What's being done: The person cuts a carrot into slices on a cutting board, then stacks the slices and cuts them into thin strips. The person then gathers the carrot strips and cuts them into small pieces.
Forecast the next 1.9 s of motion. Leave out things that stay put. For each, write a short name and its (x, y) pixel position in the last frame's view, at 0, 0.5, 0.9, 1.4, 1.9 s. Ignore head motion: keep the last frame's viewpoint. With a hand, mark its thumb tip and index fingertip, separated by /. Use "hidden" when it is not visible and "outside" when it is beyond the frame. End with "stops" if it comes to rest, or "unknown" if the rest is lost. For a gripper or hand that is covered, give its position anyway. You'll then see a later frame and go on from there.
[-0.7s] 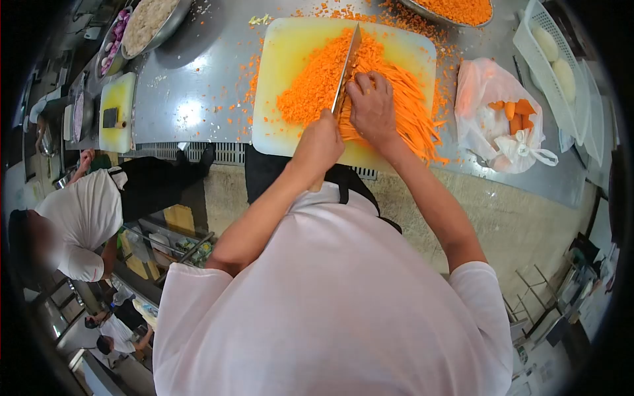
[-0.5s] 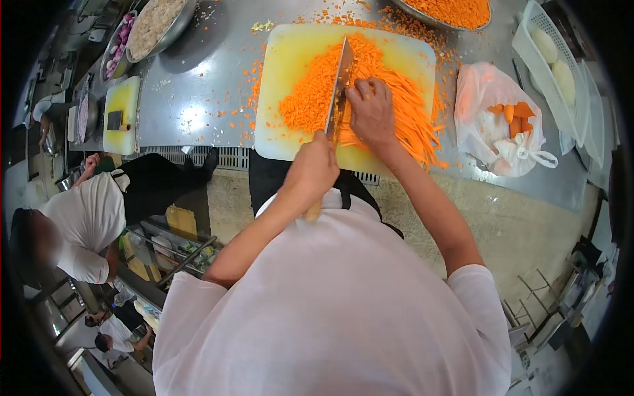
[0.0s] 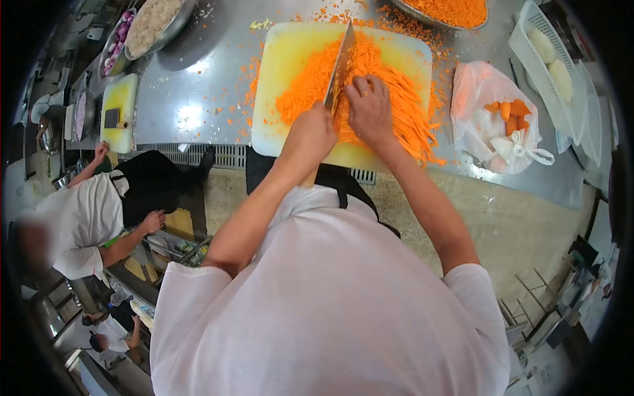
kitchen knife with wooden handle: (338, 73) (311, 69) (290, 66) (258, 54) (337, 58)
bunch of carrot strips: (396, 114) (393, 116) (372, 111) (373, 114) (379, 115)
pile of diced carrot: (311, 84) (326, 83) (295, 83) (295, 83) (325, 74)
left hand: (327, 116)/(321, 116) (299, 110)/(295, 110) (282, 111)/(275, 114) (250, 80)/(247, 81) (309, 107)/(306, 106)
right hand: (355, 98)/(351, 90) (354, 96)/(351, 88) (361, 46)/(357, 37) (337, 61)/(335, 55) (371, 74)/(372, 63)

